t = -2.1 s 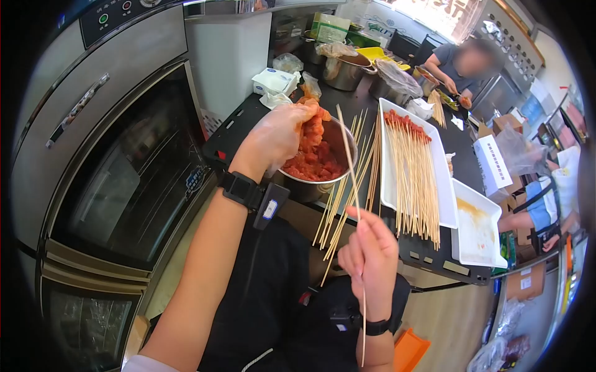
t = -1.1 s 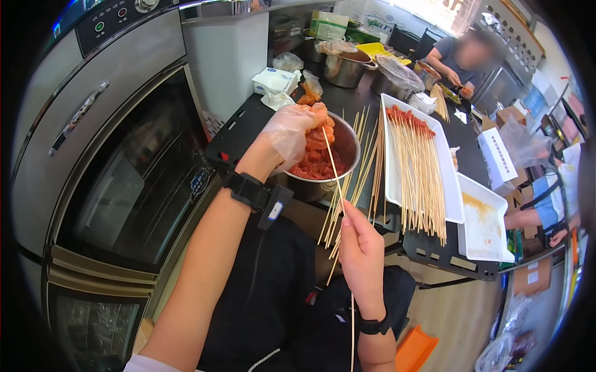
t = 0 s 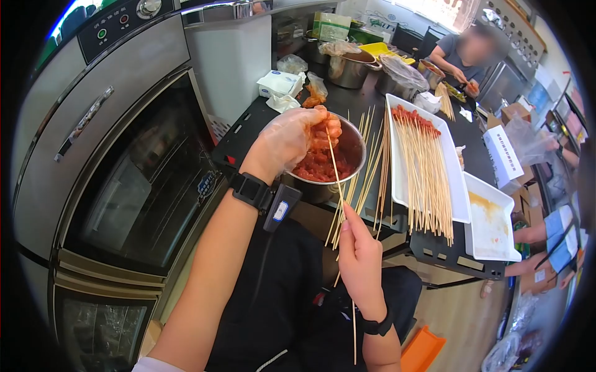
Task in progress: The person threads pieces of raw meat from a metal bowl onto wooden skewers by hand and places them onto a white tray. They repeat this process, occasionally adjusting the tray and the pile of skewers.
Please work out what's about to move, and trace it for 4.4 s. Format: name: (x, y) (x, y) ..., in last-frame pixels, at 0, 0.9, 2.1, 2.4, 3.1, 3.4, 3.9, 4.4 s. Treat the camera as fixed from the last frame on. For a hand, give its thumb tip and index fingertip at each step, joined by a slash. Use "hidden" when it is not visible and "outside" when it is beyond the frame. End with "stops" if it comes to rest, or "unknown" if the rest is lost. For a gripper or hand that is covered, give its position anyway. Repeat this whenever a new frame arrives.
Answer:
wooden skewer: (350, 240) (336, 239) (320, 235) (320, 235) (317, 233) (316, 232) (318, 236) (311, 231)
piece of raw meat: (323, 119) (319, 119) (316, 117) (317, 118) (312, 116) (309, 116) (312, 114) (311, 110)
left hand: (325, 110)/(336, 121) (319, 110)/(335, 122) (315, 109)/(329, 115) (319, 111)/(331, 117) (315, 111)/(322, 114) (317, 111)/(325, 114) (329, 131)/(334, 121) (312, 105)/(326, 111)
right hand: (344, 227)/(346, 203) (331, 227)/(337, 200) (314, 230)/(328, 194) (313, 227)/(327, 193) unknown

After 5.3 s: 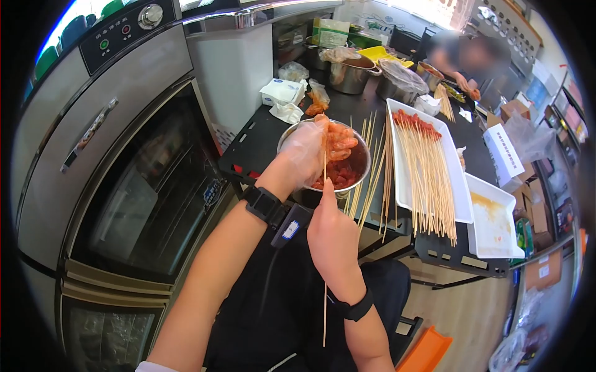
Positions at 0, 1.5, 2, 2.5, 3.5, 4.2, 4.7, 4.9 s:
wooden skewer: hidden (373, 194) (396, 209) (369, 236) (355, 251) (347, 246) (447, 210) (451, 188)
piece of raw meat: hidden hidden (326, 136) (332, 134) (338, 137) (342, 140) (441, 136) (439, 134)
left hand: (328, 118)/(348, 131) (338, 164)/(327, 161) (331, 133)/(338, 140) (335, 131)/(344, 133) (340, 134)/(345, 137) (348, 142)/(353, 146) (348, 128)/(350, 142) (345, 131)/(347, 144)
right hand: (322, 209)/(331, 182) (369, 188)/(369, 190) (400, 177)/(394, 167) (376, 215)/(361, 202) (352, 220)/(343, 200) (346, 209)/(339, 198) (440, 169)/(436, 169) (444, 142)/(443, 145)

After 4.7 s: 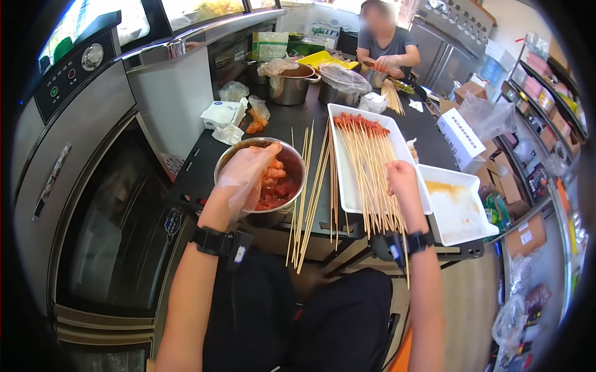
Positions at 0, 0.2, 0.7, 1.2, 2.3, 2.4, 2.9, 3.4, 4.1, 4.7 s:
wooden skewer: (400, 206) (404, 182) hidden hidden hidden hidden hidden hidden hidden hidden
wooden skewer: hidden hidden hidden (314, 198) (357, 190) (352, 198) (324, 213) (283, 248) (297, 257) (294, 268)
piece of raw meat: hidden hidden hidden hidden hidden (287, 172) (255, 149) (246, 143) (258, 151) (254, 153)
left hand: (276, 145)/(282, 158) (276, 147)/(282, 160) (268, 168)/(266, 167) (279, 191)/(267, 184) (282, 187)/(278, 186) (283, 177)/(285, 180) (254, 137)/(270, 140) (241, 131)/(263, 132) (257, 141)/(272, 148) (254, 140)/(270, 146)
right hand: (387, 166)/(383, 167) (389, 138)/(390, 141) (349, 183)/(354, 182) (312, 188)/(314, 187) (352, 204)/(342, 179) (352, 205)/(343, 181) (324, 222)/(307, 208) (286, 241)/(272, 235) (285, 222)/(280, 203) (279, 232)/(274, 211)

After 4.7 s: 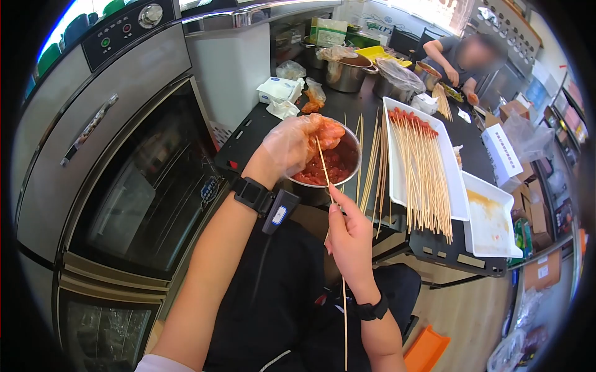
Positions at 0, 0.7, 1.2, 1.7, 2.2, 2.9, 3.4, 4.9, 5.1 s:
wooden skewer: (340, 246) (332, 237) (347, 239) (340, 243) (327, 233) (322, 222) (332, 227) hidden hidden
piece of raw meat: (316, 128) (317, 125) (326, 129) (320, 129) (319, 128) (319, 125) (308, 117) hidden hidden
left hand: (318, 115)/(332, 124) (316, 114)/(329, 126) (321, 122)/(329, 124) (320, 120)/(330, 123) (320, 119)/(332, 124) (323, 120)/(332, 124) (306, 108)/(319, 114) (335, 164)/(320, 162) (327, 171)/(318, 169)
right hand: (332, 207)/(330, 186) (328, 206)/(329, 180) (345, 202)/(346, 178) (333, 212)/(336, 187) (321, 204)/(328, 177) (316, 194)/(324, 165) (333, 247)/(336, 234) (367, 198)/(369, 193) (358, 188)/(359, 187)

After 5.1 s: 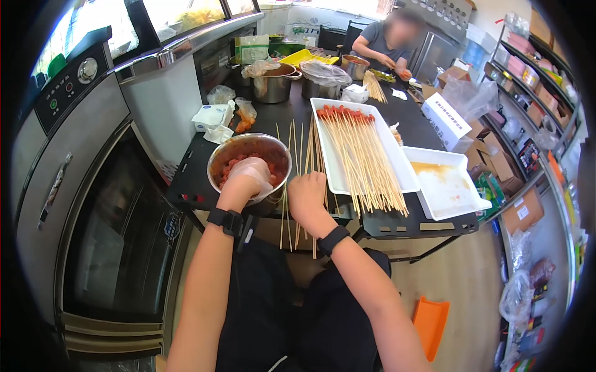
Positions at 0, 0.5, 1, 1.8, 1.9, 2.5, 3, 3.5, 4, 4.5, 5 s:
wooden skewer: (304, 189) (309, 173) (290, 215) (278, 244) (265, 248) (269, 248) (268, 247) (269, 247) (277, 242) (273, 237) (331, 194)
piece of raw meat: hidden (257, 149) (243, 143) (237, 141) (237, 141) (236, 140) (236, 139) (237, 139) (240, 144) (245, 143) (307, 114)
left hand: (265, 182)/(258, 182) (256, 153)/(254, 153) (249, 139)/(256, 137) (236, 136)/(247, 131) (236, 137)/(246, 132) (245, 144)/(250, 131) (241, 134)/(249, 129) (239, 135)/(244, 130) (247, 146)/(255, 146) (245, 138)/(258, 139) (230, 127)/(254, 135)
right hand: (299, 190)/(300, 188) (309, 170)/(312, 158) (298, 240)/(295, 218) (284, 277)/(284, 248) (274, 282)/(271, 254) (277, 280)/(273, 252) (277, 283)/(274, 253) (277, 279)/(273, 250) (290, 278)/(285, 246) (282, 273)/(280, 242) (327, 207)/(335, 185)

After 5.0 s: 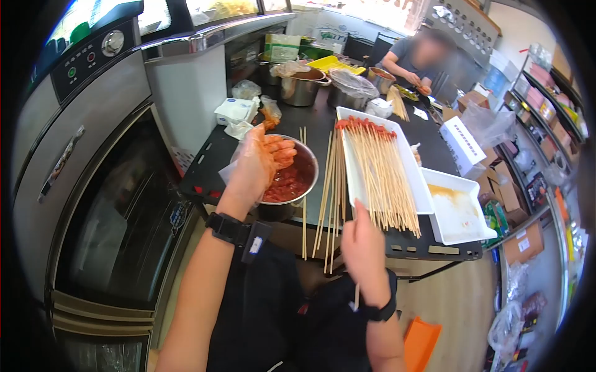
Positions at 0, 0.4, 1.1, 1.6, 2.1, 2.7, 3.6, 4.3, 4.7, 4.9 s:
wooden skewer: (355, 209) (413, 180) hidden hidden hidden hidden hidden hidden hidden hidden
wooden skewer: hidden hidden (333, 198) (337, 184) (328, 190) (321, 242) (298, 246) (394, 195) (355, 209) (340, 209)
piece of raw meat: (342, 126) (393, 132) hidden hidden hidden hidden hidden hidden hidden hidden
piece of raw meat: hidden hidden hidden (280, 149) (270, 136) (254, 127) (262, 136) stops
left hand: (260, 126)/(284, 137) (268, 126)/(287, 139) (293, 186)/(281, 185) (282, 148)/(291, 148) (269, 128)/(280, 136) (251, 121)/(263, 128) (265, 128)/(277, 134) (244, 121)/(271, 129) (248, 122)/(266, 125) (250, 123)/(268, 126)
right hand: (350, 222)/(360, 201) (405, 173)/(407, 166) (325, 199)/(326, 197) (334, 182)/(339, 180) (331, 244)/(325, 226) (356, 309)/(348, 301) (311, 289)/(305, 264) (393, 220)/(380, 227) (361, 217)/(349, 219) (347, 233)/(339, 246)

